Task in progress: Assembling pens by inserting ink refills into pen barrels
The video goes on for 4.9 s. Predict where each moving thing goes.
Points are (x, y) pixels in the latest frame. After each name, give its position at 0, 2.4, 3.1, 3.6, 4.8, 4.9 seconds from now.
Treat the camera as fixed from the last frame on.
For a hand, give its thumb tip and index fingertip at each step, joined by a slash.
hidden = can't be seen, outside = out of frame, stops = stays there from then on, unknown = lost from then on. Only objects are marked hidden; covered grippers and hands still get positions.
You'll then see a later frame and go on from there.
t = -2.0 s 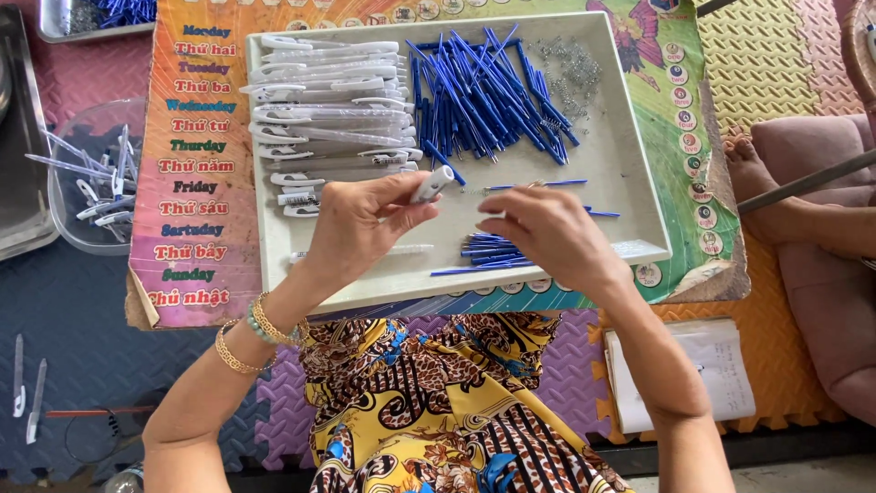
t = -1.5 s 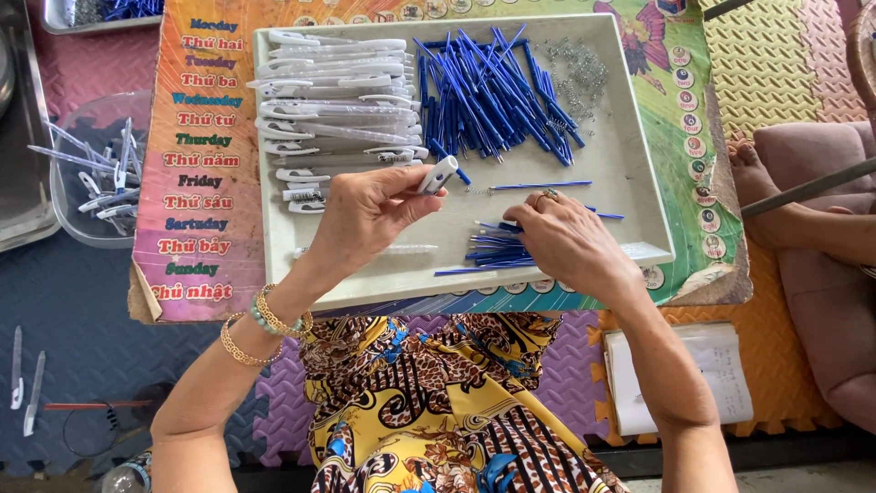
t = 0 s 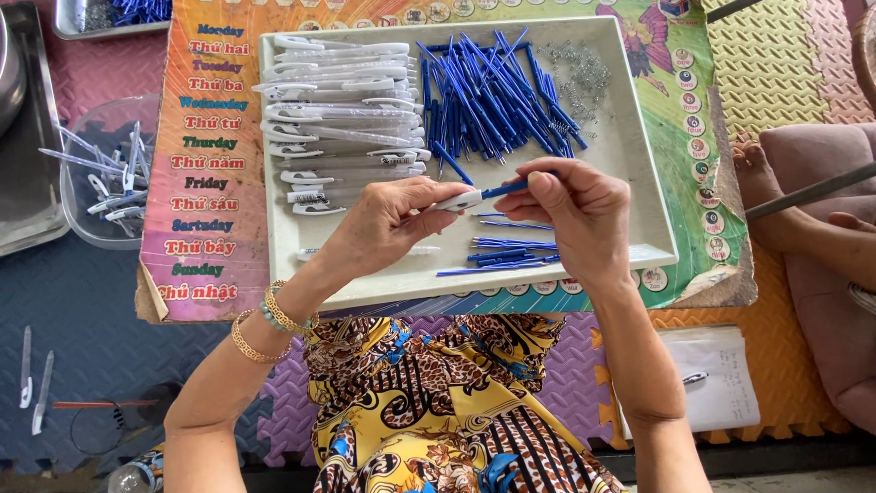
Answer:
thin blue ink refill: hidden hidden (491, 159) (587, 175) (553, 194) (562, 190)
right hand: (535, 179)/(522, 172) (472, 180)/(459, 165) (528, 110)/(540, 89) (562, 201)/(577, 141) (512, 204)/(509, 196) (520, 199)/(517, 191)

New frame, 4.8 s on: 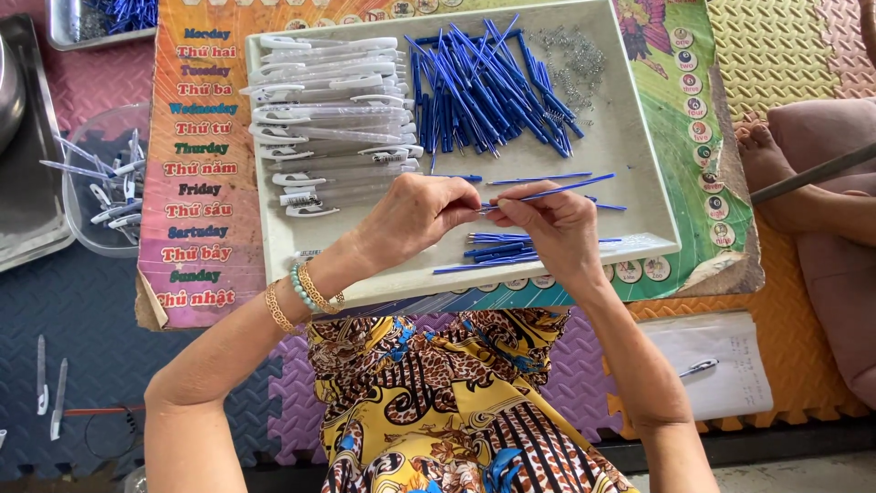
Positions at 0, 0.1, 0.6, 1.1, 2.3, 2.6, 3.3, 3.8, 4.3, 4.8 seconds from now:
clear pen barrel with white clip: (312, 255) (312, 255) (312, 255) (380, 250) (457, 193) (445, 219) (418, 176) (418, 201) (413, 206) (413, 210)
thin blue ink refill: (547, 192) (557, 187) (534, 195) (552, 194) (582, 222) (519, 226) hidden hidden hidden hidden
short blue plunger tube: (458, 178) (458, 178) (458, 178) (458, 178) (458, 178) (458, 178) (471, 182) (481, 196) (474, 201) (490, 169)
left hand: (478, 213)/(476, 211) (479, 212)/(477, 210) (480, 216)/(479, 208) (365, 252)/(375, 246) (431, 246)/(425, 225) (445, 228)/(455, 205) (410, 197)/(422, 164) (419, 207)/(442, 177) (424, 214)/(438, 183) (429, 216)/(442, 186)
right hand: (505, 204)/(503, 196) (514, 198)/(510, 191) (497, 214)/(490, 195) (519, 209)/(508, 200) (513, 213)/(521, 210) (478, 225)/(481, 215) (486, 189)/(479, 184) (488, 182)/(485, 171) (477, 205)/(470, 194) (489, 171)/(493, 160)

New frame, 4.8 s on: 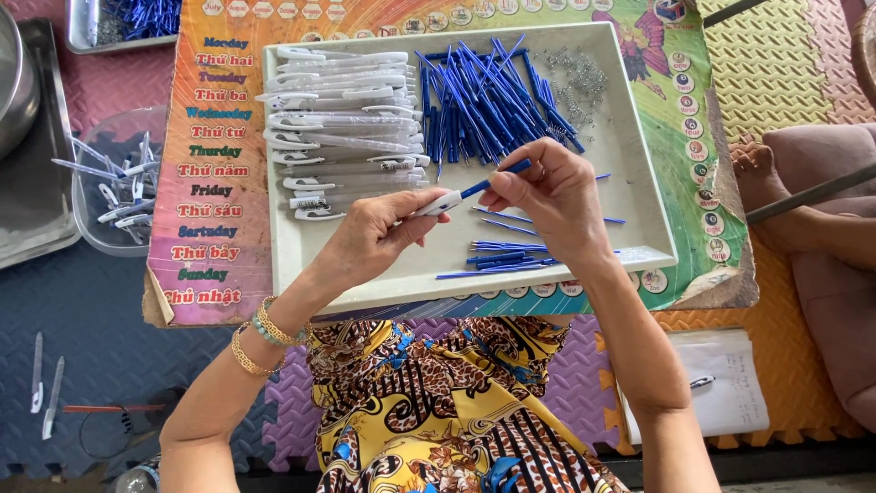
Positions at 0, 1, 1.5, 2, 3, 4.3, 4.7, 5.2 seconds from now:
clear pen barrel with white clip: (424, 211) (428, 218) (332, 184) (83, 235) hidden hidden hidden hidden
thin blue ink refill: hidden hidden hidden hidden hidden (472, 241) (518, 240) (570, 221)
left hand: (435, 221)/(449, 193) (442, 232)/(454, 202) (338, 209)/(353, 181) (28, 230)/(35, 227) (71, 143)/(73, 128) (457, 242)/(465, 233) (460, 233)/(464, 224) (483, 185)/(488, 161)
right hand: (494, 179)/(499, 169) (482, 197)/(493, 174) (483, 195)/(499, 145) (516, 215)/(507, 201) (547, 176)/(545, 161) (495, 238)/(475, 237) (502, 258)/(497, 227) (555, 215)/(538, 210)

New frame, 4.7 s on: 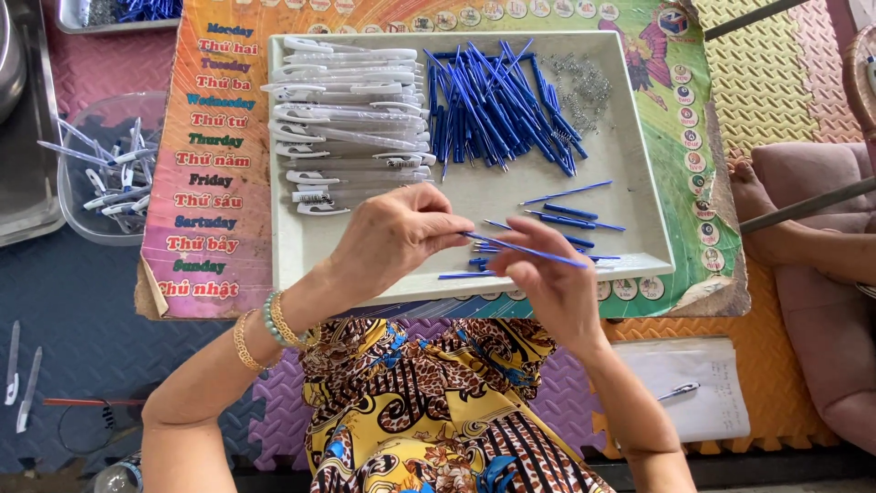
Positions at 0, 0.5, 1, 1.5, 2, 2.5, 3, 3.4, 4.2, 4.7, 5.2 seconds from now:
thin blue ink refill: (523, 249) (573, 232) (578, 229) (547, 247) (540, 257) (539, 250) hidden hidden hidden hidden hidden
clear pen barrel with white clip: (342, 205) (342, 205) (366, 207) (375, 155) (407, 185) (445, 249) (436, 197) (418, 211) (428, 222) stops
short blue plunger tube: hidden hidden hidden hidden hidden hidden hidden (508, 153) (505, 187) (505, 194) (497, 195)
left hand: (465, 240)/(470, 231) (486, 191)/(493, 168) (404, 214)/(408, 196) (351, 127)/(330, 86) (361, 149)/(352, 131) (425, 256)/(439, 240) (423, 227)/(430, 196) (418, 220)/(423, 195) (428, 230)/(437, 203) stops
right hand: (508, 267)/(503, 236) (558, 225)/(542, 219) (564, 221)/(549, 216) (529, 241)/(514, 229) (519, 245)/(501, 239) (508, 248)/(487, 240) (485, 155)/(488, 137) (498, 171)/(505, 154) (473, 206)/(484, 183) (505, 193)/(505, 184) (493, 194)/(495, 181)

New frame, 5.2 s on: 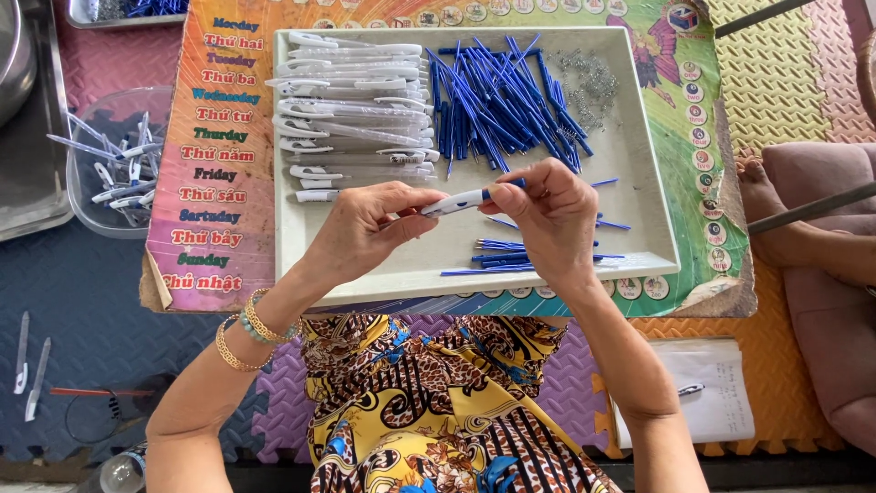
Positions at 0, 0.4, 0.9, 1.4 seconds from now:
clear pen barrel with white clip: (438, 208) (440, 203) (59, 154) (69, 198)
short blue plunger tube: (502, 189) (487, 187) (32, 90) (17, 146)
left hand: (433, 221)/(443, 195) (435, 218)/(443, 191) (63, 170)/(74, 149) (69, 180)/(59, 178)
right hand: (498, 188)/(500, 176) (494, 207)/(486, 169) (574, 185)/(570, 171) (555, 197)/(551, 189)

